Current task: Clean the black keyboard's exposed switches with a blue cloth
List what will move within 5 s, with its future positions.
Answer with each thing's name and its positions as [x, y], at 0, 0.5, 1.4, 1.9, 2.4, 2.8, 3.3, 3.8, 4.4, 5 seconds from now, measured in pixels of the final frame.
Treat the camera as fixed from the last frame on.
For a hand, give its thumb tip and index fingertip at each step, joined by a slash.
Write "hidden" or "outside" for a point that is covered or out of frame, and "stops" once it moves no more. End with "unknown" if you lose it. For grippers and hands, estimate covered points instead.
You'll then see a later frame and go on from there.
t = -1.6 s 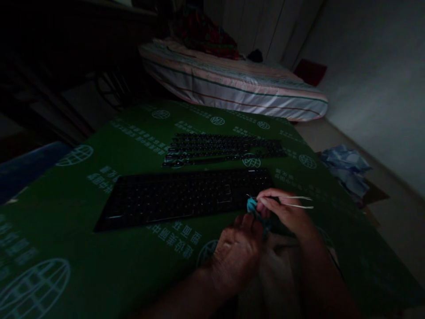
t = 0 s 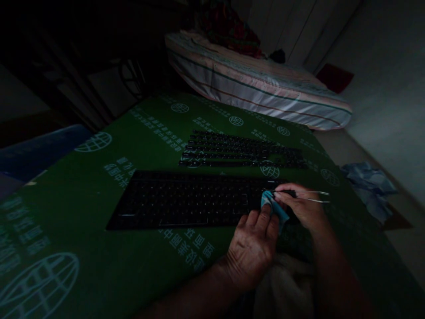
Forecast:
wire keycap puller: [296, 194] [292, 194] [293, 193] [289, 193] [291, 192] [292, 193] [288, 192] [283, 194] [283, 191] [290, 190]
left hand: [272, 233]/[276, 218] [270, 231]/[274, 218] [266, 229]/[273, 217] [264, 228]/[271, 214] [266, 229]/[271, 217] [267, 231]/[272, 220] [267, 230]/[272, 219] [264, 229]/[269, 219] stops
right hand: [275, 194]/[275, 191] [271, 192]/[271, 191] [271, 190]/[270, 190] [268, 188]/[269, 191] [270, 187]/[270, 190] [270, 190]/[270, 192] [268, 190]/[266, 191] [264, 190]/[262, 193] [263, 188]/[264, 190] [270, 186]/[270, 190]

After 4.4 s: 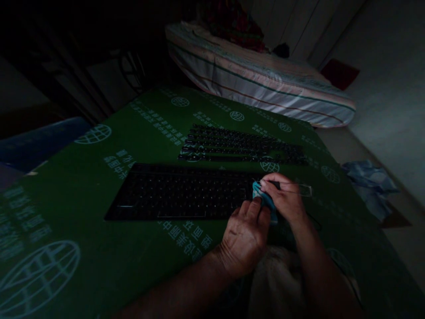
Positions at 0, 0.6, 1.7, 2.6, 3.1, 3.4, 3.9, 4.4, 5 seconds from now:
wire keycap puller: [282, 186] [289, 185] [297, 188] [284, 189] stops
left hand: [261, 222]/[267, 212] [260, 223]/[267, 218] [262, 223]/[268, 215] [261, 222]/[266, 216] [262, 222]/[267, 217] [262, 223]/[267, 215] [262, 224]/[267, 221] [263, 226]/[268, 223] [263, 228]/[269, 226]
right hand: [262, 183]/[262, 185] [268, 181]/[269, 185] [273, 184]/[274, 189] [264, 183]/[264, 185] [262, 183]/[263, 186] [261, 182]/[261, 184] [262, 182]/[263, 186] stops

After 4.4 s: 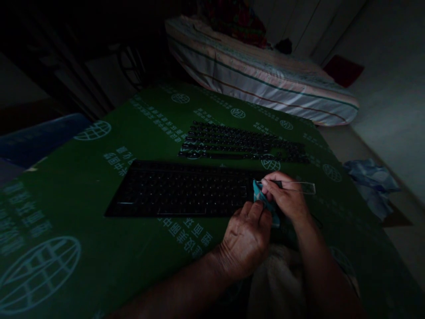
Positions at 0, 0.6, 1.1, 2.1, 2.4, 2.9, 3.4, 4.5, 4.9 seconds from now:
left hand: [263, 224]/[268, 221] [263, 225]/[269, 224] [263, 224]/[269, 222] [263, 226]/[269, 224] [264, 227]/[270, 225] [265, 227]/[270, 224] [266, 227]/[270, 226] stops

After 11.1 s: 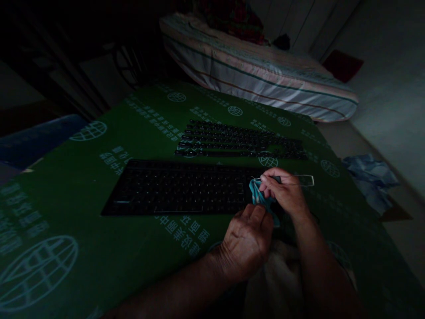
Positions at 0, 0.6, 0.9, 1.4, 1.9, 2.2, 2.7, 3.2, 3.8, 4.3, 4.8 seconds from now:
wire keycap puller: [282, 180] [282, 180] [281, 178] [275, 172] [274, 170] [272, 168] [270, 167] stops
left hand: [263, 227]/[268, 227] [263, 227]/[267, 227] [264, 222]/[268, 221] [270, 217]/[270, 209] [271, 216]/[271, 208] [271, 216]/[271, 208] [271, 214]/[271, 207] [275, 217]/[272, 207] stops
right hand: [261, 176]/[263, 181] [261, 176]/[262, 181] [260, 175]/[261, 179] [259, 168]/[259, 172] [260, 167]/[259, 172] [258, 167]/[257, 171] [257, 167]/[259, 171] [255, 167]/[259, 170] [256, 169]/[262, 171] [255, 167]/[258, 171] [256, 167]/[259, 172]

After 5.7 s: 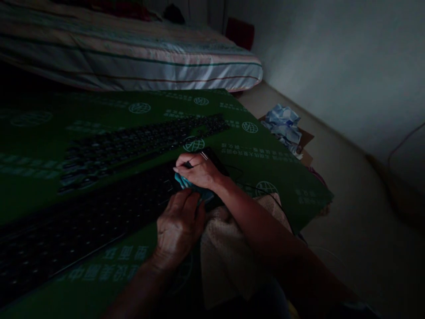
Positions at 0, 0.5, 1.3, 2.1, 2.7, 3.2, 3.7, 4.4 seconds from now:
blue cloth: [189, 185] [191, 190] [187, 188] [187, 188] [188, 189] [188, 193] [185, 193] [187, 187]
left hand: [201, 203]/[201, 196] [201, 211]/[200, 202] [195, 209]/[199, 204] [197, 210]/[200, 204] [197, 210]/[200, 207] [197, 214]/[201, 211] [198, 213]/[201, 212] [197, 205]/[198, 199]
right hand: [175, 168]/[177, 172] [177, 173]/[181, 177] [175, 173]/[179, 175] [173, 173]/[178, 176] [174, 174]/[180, 176] [173, 176]/[181, 179] [170, 178]/[177, 180] [171, 170]/[175, 172]

